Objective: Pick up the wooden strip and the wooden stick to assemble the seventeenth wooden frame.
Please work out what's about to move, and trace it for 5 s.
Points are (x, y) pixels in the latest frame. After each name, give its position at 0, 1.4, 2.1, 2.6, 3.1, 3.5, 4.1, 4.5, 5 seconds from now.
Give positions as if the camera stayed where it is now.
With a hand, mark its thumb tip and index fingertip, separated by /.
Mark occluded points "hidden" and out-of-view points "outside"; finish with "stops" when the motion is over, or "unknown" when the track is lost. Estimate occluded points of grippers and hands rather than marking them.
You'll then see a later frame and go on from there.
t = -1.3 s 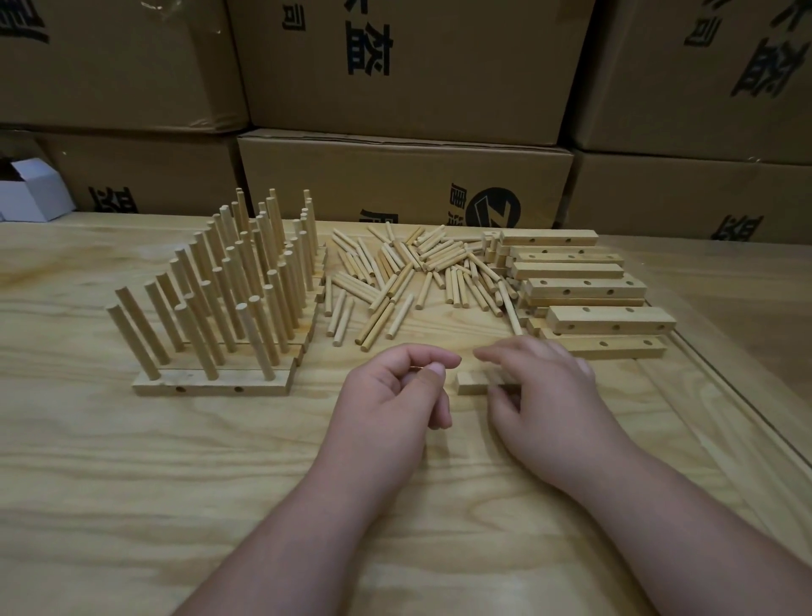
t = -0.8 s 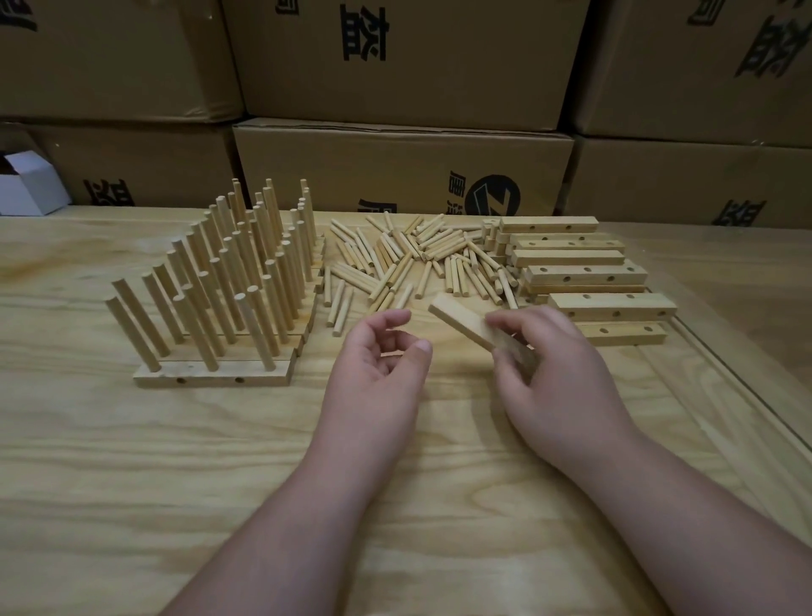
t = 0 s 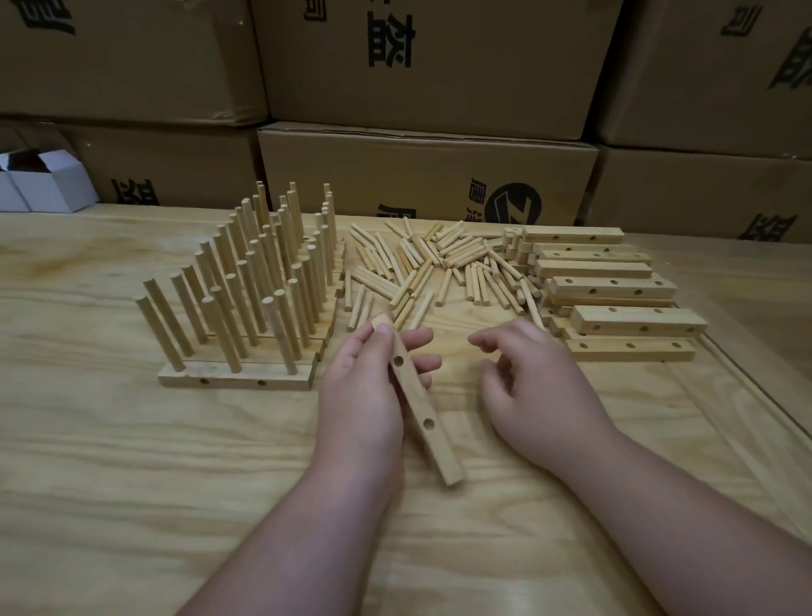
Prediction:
wooden strip with holes: (416, 400) (398, 406) (423, 421) (402, 400) (410, 404) (422, 404) (434, 411) (443, 417) (434, 402)
round wooden stick: hidden (497, 370) (544, 359) (491, 399) (511, 343) (497, 345) (514, 340) (517, 341) (466, 300)
round wooden stick: hidden hidden hidden (430, 391) (427, 390) (443, 416) (453, 440) (461, 451) (463, 427)
left hand: (382, 323)/(392, 309) (369, 327)/(404, 329) (418, 342)/(451, 337) (392, 331)/(418, 311) (396, 328)/(429, 329) (416, 325)/(445, 323) (444, 333)/(457, 338) (457, 343)/(465, 343) (414, 326)/(439, 342)
right hand: (484, 361)/(465, 340) (500, 378)/(481, 367) (501, 341)/(491, 318) (438, 406)/(429, 383) (545, 322)/(483, 323) (477, 357)/(486, 338) (504, 340)/(499, 335) (505, 337)/(504, 345) (454, 366)/(462, 355)

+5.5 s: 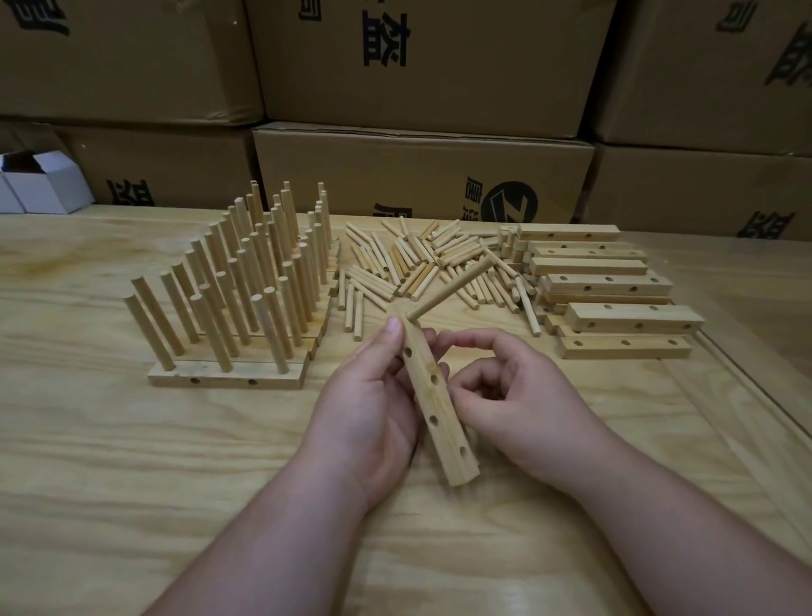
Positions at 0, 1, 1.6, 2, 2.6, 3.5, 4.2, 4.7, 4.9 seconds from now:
wooden strip with holes: (434, 396) (434, 383) (407, 383) (404, 387) (405, 389) (402, 391) (401, 390) (391, 384) (387, 381)
round wooden stick: (450, 290) (448, 289) (450, 295) (444, 301) (447, 304) (439, 300) (439, 300) (375, 270) (378, 275)
round wooden stick: (464, 397) (482, 338) (471, 362) (464, 365) (466, 368) (457, 364) (458, 361) (393, 323) (404, 323)
round wooden stick: hidden (419, 396) hidden hidden hidden hidden hidden (439, 377) (490, 350)
left hand: (400, 321)/(423, 332) (401, 321)/(407, 308) (385, 308)/(398, 300) (373, 315)/(422, 321) (377, 317)/(420, 322) (374, 316)/(415, 325) (369, 314)/(415, 325) (356, 311)/(419, 327) (349, 312)/(404, 315)
right hand: (440, 388)/(444, 339) (491, 335)/(492, 315) (468, 359)/(471, 361) (461, 367)/(457, 367) (471, 364)/(459, 363) (448, 363)/(447, 367) (454, 358)/(448, 364) (466, 343)/(452, 355) (523, 313)/(507, 328)

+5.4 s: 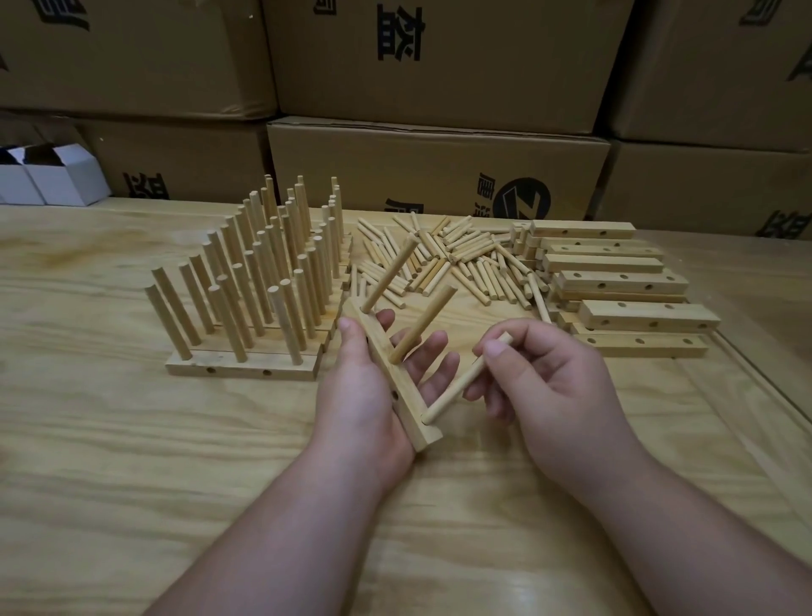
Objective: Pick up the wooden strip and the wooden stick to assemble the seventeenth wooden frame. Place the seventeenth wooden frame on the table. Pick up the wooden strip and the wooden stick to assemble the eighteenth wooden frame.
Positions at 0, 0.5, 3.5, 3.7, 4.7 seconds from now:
wooden strip with holes: (395, 376) (392, 374) (229, 384) stops
round wooden stick: (390, 274) (385, 277) (281, 342) stops
round wooden stick: (422, 324) (422, 320) (212, 339) stops
round wooden stick: (467, 378) (468, 379) (150, 341) stops
wooden strip with holes: (641, 347) (641, 347) (641, 347) (641, 347) (476, 350)
left hand: (350, 310)/(400, 313) (344, 315)/(392, 313) (494, 384)/(499, 380) (486, 395)/(508, 368) (444, 349)/(409, 283)
right hand: (485, 346)/(476, 359) (454, 382)/(450, 383) (493, 398)/(496, 378) (552, 374)/(558, 351) (509, 365)/(496, 349)

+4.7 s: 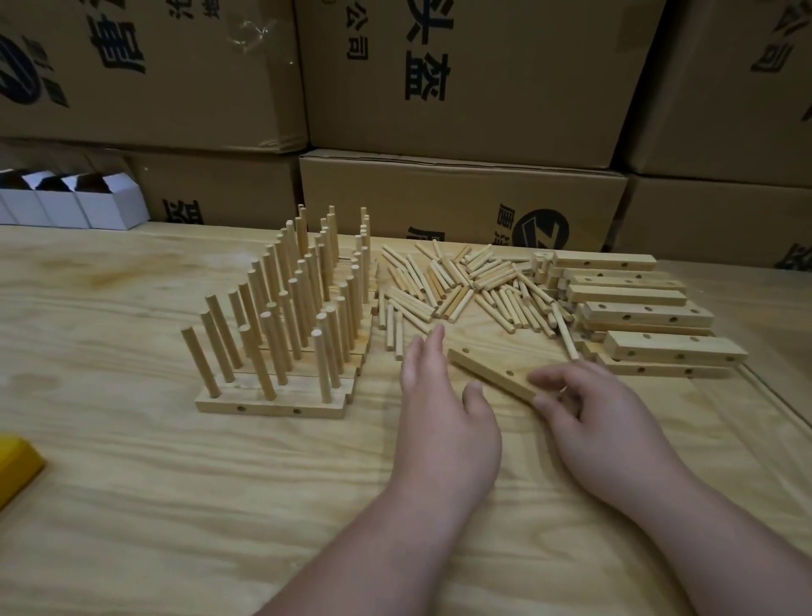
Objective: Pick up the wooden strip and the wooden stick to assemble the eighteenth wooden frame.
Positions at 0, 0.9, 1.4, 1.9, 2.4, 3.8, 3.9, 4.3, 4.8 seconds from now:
wooden strip with holes: (507, 378) (450, 393) (453, 392) (453, 394) (450, 395) (430, 390) (434, 390) (454, 401) (475, 396)
round wooden stick: hidden hidden hidden hidden hidden hidden hidden (575, 362) (558, 353)
round wooden stick: hidden hidden hidden hidden hidden (515, 336) (510, 355) (517, 347) hidden
left hand: (475, 376)/(442, 312) (428, 338)/(427, 322) (437, 341)/(425, 314) (437, 340)/(430, 314) (433, 336)/(425, 314) (401, 342)/(401, 324) (404, 341)/(413, 326) (425, 333)/(470, 332) (444, 329)/(460, 326)
right hand: (538, 394)/(524, 378) (420, 354)/(410, 330) (417, 338)/(430, 320) (436, 337)/(439, 322) (454, 329)/(457, 335) (535, 362)/(533, 350) (535, 381)/(513, 351) (538, 370)/(531, 348) (512, 353)/(509, 358)

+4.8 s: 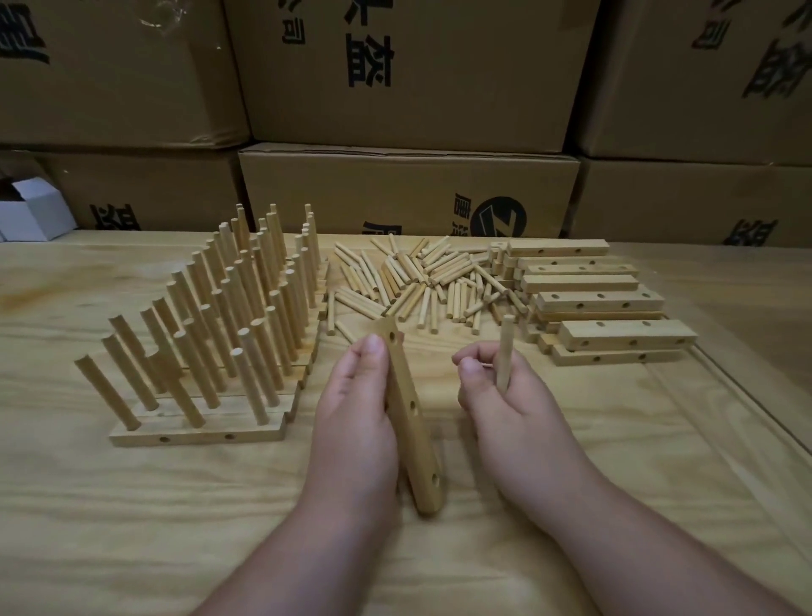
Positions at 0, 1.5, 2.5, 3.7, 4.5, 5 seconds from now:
wooden strip with holes: (409, 414) (401, 422) (399, 430) (402, 430) (407, 424) (407, 432)
round wooden stick: (505, 353) (454, 352) (468, 352) (467, 350) (458, 333) (457, 342)
left hand: (378, 338)/(402, 331) (390, 325)/(409, 342) (407, 330)/(417, 387) (404, 333)/(427, 365) (396, 325)/(424, 376) (400, 335)/(441, 359)
right hand: (458, 356)/(456, 362) (464, 356)/(455, 343) (478, 335)/(461, 351) (480, 338)/(458, 349) (538, 317)/(445, 326) (449, 369)/(431, 345)

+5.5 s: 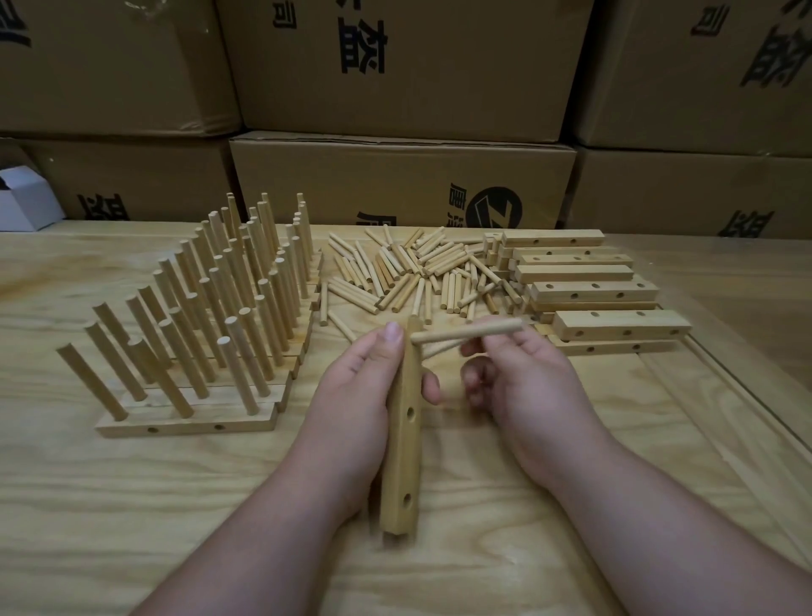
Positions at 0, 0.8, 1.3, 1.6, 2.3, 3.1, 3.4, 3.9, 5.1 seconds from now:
wooden strip with holes: (405, 423) (372, 398) (370, 400) (379, 404) (385, 416) (389, 417) (394, 419) (393, 421) (381, 412)
round wooden stick: (468, 330) (397, 299) (395, 301) (417, 309) (428, 319) (424, 319) (430, 322) (427, 320) (395, 301)
round wooden stick: (447, 347) (423, 360) (423, 373) (426, 382) (437, 399) (436, 398) (441, 399) (437, 399) (420, 378)
left hand: (397, 318)/(428, 358) (324, 308)/(355, 310) (322, 308)/(358, 314) (337, 310)/(380, 333) (346, 313)/(396, 349) (346, 321)/(390, 349) (349, 320)/(393, 361) (345, 323)/(392, 364) (335, 310)/(395, 344)
right hand: (479, 325)/(465, 328) (466, 342)/(459, 349) (465, 356)/(483, 381) (452, 363)/(460, 383) (407, 403)/(399, 402) (403, 401)/(406, 415) (405, 396)/(410, 411) (398, 406)/(418, 429) (437, 390)/(395, 355)

